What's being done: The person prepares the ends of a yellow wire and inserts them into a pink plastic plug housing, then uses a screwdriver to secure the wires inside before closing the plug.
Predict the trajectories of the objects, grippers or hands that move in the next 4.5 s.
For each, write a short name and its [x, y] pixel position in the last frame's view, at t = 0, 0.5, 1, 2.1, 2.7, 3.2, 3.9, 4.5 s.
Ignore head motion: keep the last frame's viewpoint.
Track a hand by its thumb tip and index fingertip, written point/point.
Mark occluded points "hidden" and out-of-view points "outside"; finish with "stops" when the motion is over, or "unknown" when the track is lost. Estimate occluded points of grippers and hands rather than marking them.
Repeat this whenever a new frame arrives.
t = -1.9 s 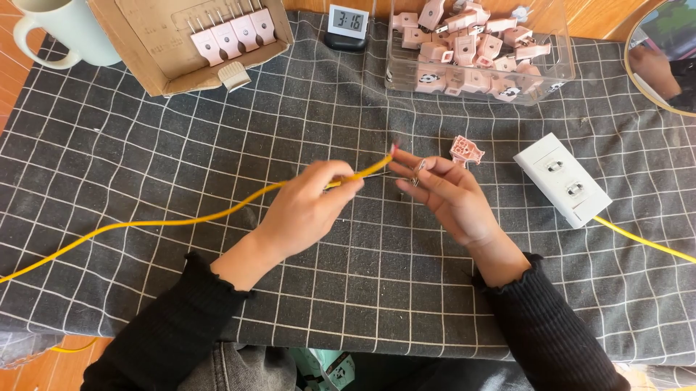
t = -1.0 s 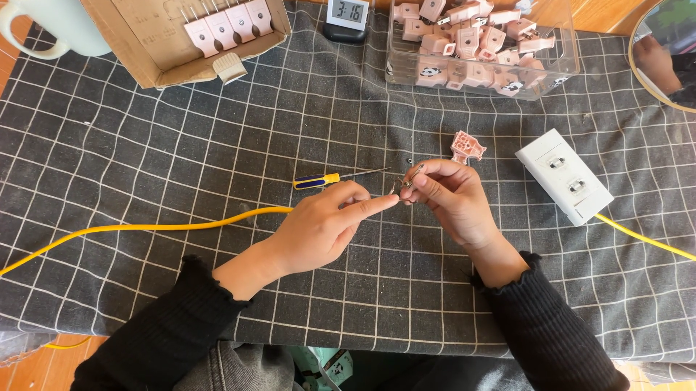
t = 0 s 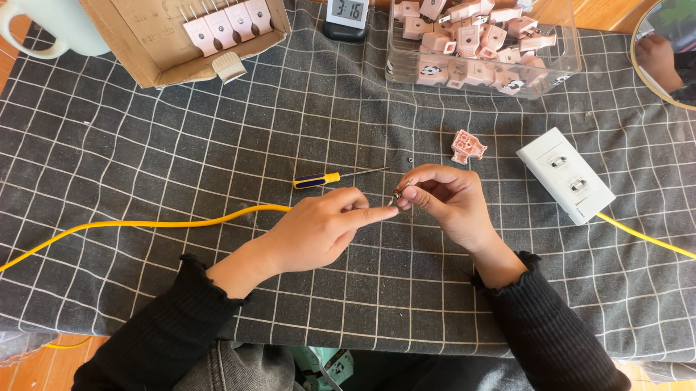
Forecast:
yellow cable: [201, 224] [200, 224] [197, 232] [200, 233] [201, 232] [201, 234] [197, 237] [206, 239]
yellow and blue screwdriver: [334, 177] [334, 177] [334, 177] [335, 181] [340, 180] [342, 180] [333, 162] [316, 173]
metal plug prong: [401, 191] [402, 191] [404, 184] [409, 172] [411, 172] [412, 172] [414, 169] [409, 174]
left hand: [352, 220]/[393, 212] [353, 225]/[394, 219] [321, 190]/[333, 160] [331, 171]/[335, 180] [336, 189]/[344, 154] [329, 181]/[346, 160] [321, 165]/[335, 156] [373, 225]/[401, 203]
right hand: [403, 191]/[402, 189] [400, 190]/[400, 187] [404, 182]/[403, 181] [413, 169]/[409, 168] [412, 168]/[411, 168] [412, 168]/[411, 168] [416, 163]/[415, 165] [412, 169]/[408, 169]

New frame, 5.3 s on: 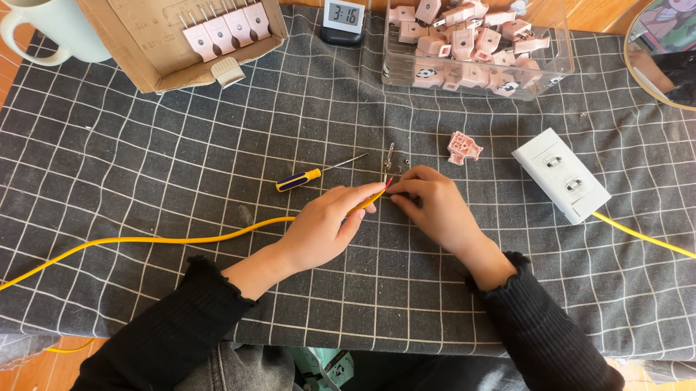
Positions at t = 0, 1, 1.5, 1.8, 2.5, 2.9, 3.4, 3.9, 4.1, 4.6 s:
yellow and blue screwdriver: [316, 173] [316, 173] [316, 173] [316, 173] [316, 173] [316, 173] [330, 162] [329, 183] [329, 185] [337, 180]
metal plug prong: [389, 159] [390, 155] [398, 159] [398, 161] [402, 162] [399, 163] [399, 163] [400, 167] stops
metal plug prong: hidden [418, 163] [415, 165] [413, 167] [414, 172] [410, 173] [410, 175] stops
left hand: [359, 212]/[382, 186] [360, 211]/[383, 185] [364, 213]/[386, 197] [362, 213]/[386, 197] [360, 213]/[387, 197] [358, 200]/[374, 188] [327, 170]/[329, 148] [326, 177]/[333, 179] [330, 182]/[335, 181] [321, 187]/[350, 186]
right hand: [395, 197]/[391, 192] [418, 169]/[416, 166] [416, 167]/[416, 164] [413, 169]/[415, 166] [417, 172]/[413, 170] [414, 171]/[408, 170] [414, 170]/[409, 170] [409, 177]/[406, 175] [406, 179]/[404, 178] [409, 180]/[411, 178]

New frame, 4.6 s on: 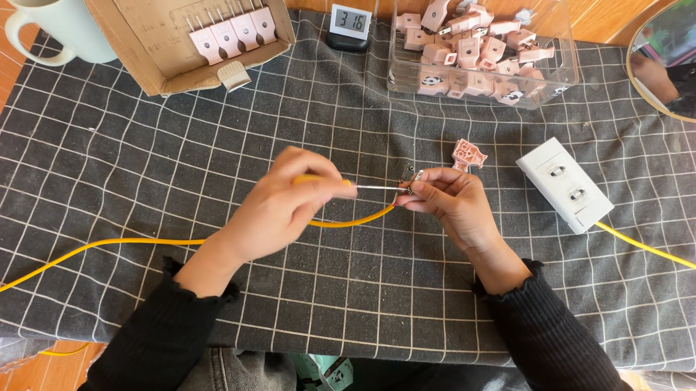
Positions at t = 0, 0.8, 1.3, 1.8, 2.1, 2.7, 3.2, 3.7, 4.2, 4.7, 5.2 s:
yellow cable: [196, 242] [197, 243] [202, 249] [201, 248] [200, 246] [203, 260] [206, 263] [221, 267] [237, 274] [163, 303] [166, 296]
yellow and blue screwdriver: [344, 185] [329, 167] [315, 171] stops
metal plug prong: [407, 173] [405, 173] [400, 173] [390, 161] [389, 158] [403, 175] [400, 177] [400, 181] [399, 178] [394, 181] [376, 198]
metal plug prong: [414, 184] [411, 185] [411, 185] [403, 165] [403, 163] [417, 181] [413, 180] [418, 181] [415, 177] [401, 183] [385, 195]
pink plug housing half: [465, 153] [465, 153] [465, 153] [459, 154] [447, 160] [412, 181] [406, 183] [408, 188] [404, 190] [393, 202] [376, 216]
left hand: [326, 191]/[355, 190] [315, 167]/[336, 164] [365, 223]/[369, 227] [360, 211]/[363, 213] [360, 211]/[364, 210] [367, 219]/[388, 202] [364, 221]/[391, 202] [362, 227]/[393, 209] [373, 230]/[395, 217] [389, 235]/[395, 184] [369, 204]/[378, 188]
right hand: [413, 184]/[414, 182] [413, 184]/[411, 182] [412, 185]/[413, 182] [462, 167]/[461, 155] [441, 167]/[452, 159] [403, 195]/[399, 163] [397, 197]/[393, 166] [403, 181]/[391, 171] [402, 181]/[386, 180] [385, 191]/[375, 208] [377, 202]/[361, 221]

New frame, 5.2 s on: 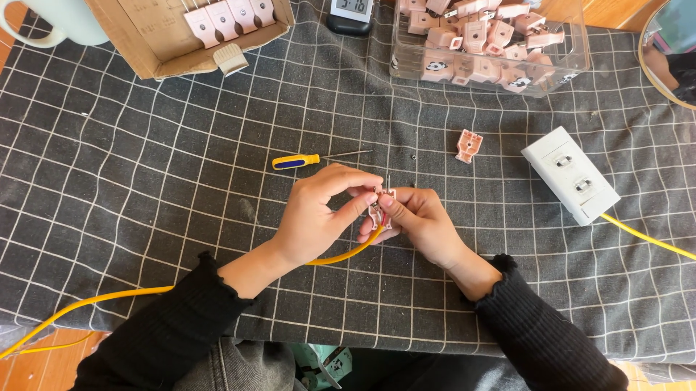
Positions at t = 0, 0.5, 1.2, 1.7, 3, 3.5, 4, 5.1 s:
yellow cable: [163, 289] [165, 289] [392, 204] [368, 225] [132, 323] [142, 316] [142, 314] [345, 251]
metal plug prong: [378, 190] [375, 194] [442, 140] hidden [410, 165] [401, 170] hidden hidden
metal plug prong: [388, 187] [386, 190] [454, 143] hidden [421, 167] [413, 171] hidden hidden
pink plug housing half: [380, 209] [379, 211] [444, 154] [410, 172] [408, 182] [405, 186] [402, 199] [408, 221]
pink plug cover half: [469, 146] [469, 146] [477, 143] [411, 153] [385, 209] [401, 220] [401, 208] [404, 229]
left hand: [372, 196]/[381, 180] [370, 194]/[377, 177] [375, 210]/[379, 199] [367, 204]/[372, 189] [381, 207]/[383, 179] [384, 222]/[395, 201] [378, 218]/[397, 193] [369, 195]/[384, 165]
right hand: [380, 195]/[363, 213] [377, 202]/[362, 218] [438, 153]/[442, 162] [400, 174]/[397, 184] [407, 172]/[390, 176] [394, 177]/[379, 187] [386, 196]/[372, 199] [376, 230]/[373, 218]

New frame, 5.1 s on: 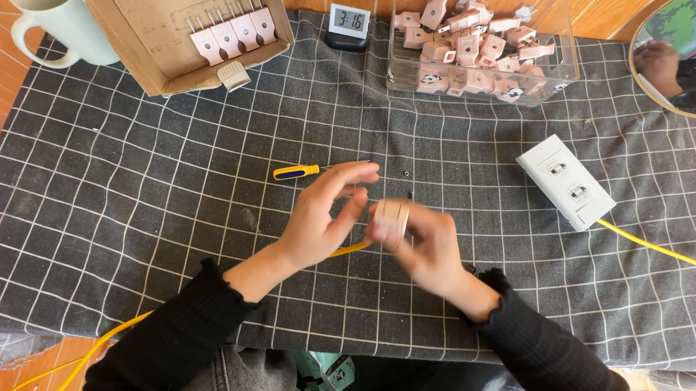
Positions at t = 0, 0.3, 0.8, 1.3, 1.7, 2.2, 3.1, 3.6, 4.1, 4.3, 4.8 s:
yellow cable: [343, 251] [348, 253] [308, 269] [309, 267] [303, 267] [331, 274] [302, 285] [301, 282] stops
metal plug prong: hidden [375, 221] [368, 189] hidden hidden hidden hidden hidden hidden hidden hidden
metal plug prong: hidden [389, 224] [382, 190] hidden hidden hidden hidden hidden hidden hidden hidden
pink plug housing half: [401, 220] [385, 221] [385, 210] [385, 213] [396, 257] [366, 283] [400, 217] [403, 213] [404, 212] [402, 211] [402, 207]
pink plug cover half: [388, 218] [381, 232] [373, 219] [372, 218] [382, 256] [360, 289] [388, 218] [391, 213] [391, 212] [391, 211] [392, 207]
small dark screw: [411, 195] [411, 195] [411, 195] [411, 195] [411, 195] hidden hidden hidden hidden [385, 183] [389, 213]
left hand: [365, 197]/[379, 168] [367, 216]/[396, 193] [375, 207]/[390, 197] [378, 210]/[386, 199] [355, 196]/[389, 193] [414, 221]/[422, 196] [366, 210]/[365, 221] [357, 199]/[358, 207] [354, 194]/[353, 195] [369, 190]/[381, 184] [383, 215]/[386, 209]
right hand: [372, 230]/[369, 219] [365, 243]/[366, 221] [371, 216]/[346, 221] [359, 237]/[349, 223] [368, 261]/[363, 252] [357, 282]/[346, 268] [371, 223]/[368, 216] [379, 220]/[372, 209] [380, 220]/[373, 209] [378, 221]/[374, 209] [378, 224]/[385, 184]

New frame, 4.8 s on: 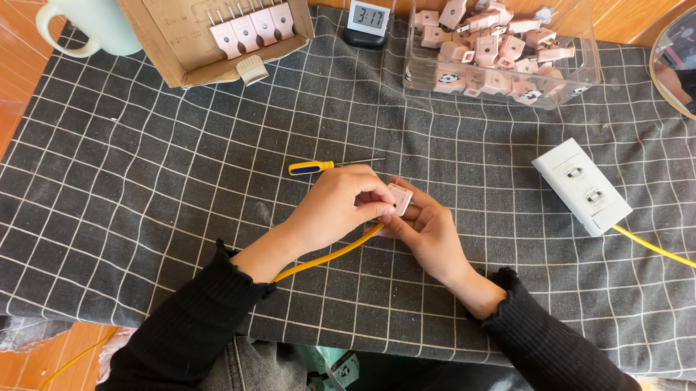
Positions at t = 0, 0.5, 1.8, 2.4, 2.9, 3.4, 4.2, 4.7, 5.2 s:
yellow cable: [304, 266] [293, 248] [304, 269] [306, 266] [331, 235] [344, 237] [382, 224] [394, 217] [396, 216]
yellow and blue screwdriver: [328, 165] [328, 165] [328, 165] [328, 165] [332, 142] [386, 171] [393, 170] [392, 175] [386, 172]
metal plug prong: hidden hidden hidden hidden hidden [454, 127] [444, 130] [433, 131] [433, 132]
metal plug prong: hidden hidden hidden hidden hidden [466, 127] [454, 131] [446, 131] [448, 132]
pink plug housing half: [407, 200] [373, 168] [399, 208] [401, 203] [472, 146] [468, 150] [459, 153] [449, 153] [450, 155]
pink plug cover half: [397, 200] [362, 168] [388, 207] [389, 202] [460, 146] [455, 151] [447, 154] [437, 153] [437, 156]
small dark screw: [394, 205] hidden hidden hidden [460, 149] [455, 154] [446, 157] [437, 156] [437, 157]
left hand: [387, 207]/[391, 201] [367, 174]/[370, 156] [390, 209]/[391, 188] [389, 206]/[388, 185] [317, 142]/[327, 134] [378, 184]/[385, 173] [395, 193]/[391, 156] [382, 195]/[389, 182] [379, 189]/[371, 188]
right hand: [382, 215]/[390, 178] [370, 221]/[379, 175] [394, 195]/[385, 205] [380, 225]/[387, 208] [452, 157]/[454, 154] [448, 165]/[454, 161] [437, 168]/[454, 161] [429, 168]/[437, 161] [430, 171]/[436, 163]

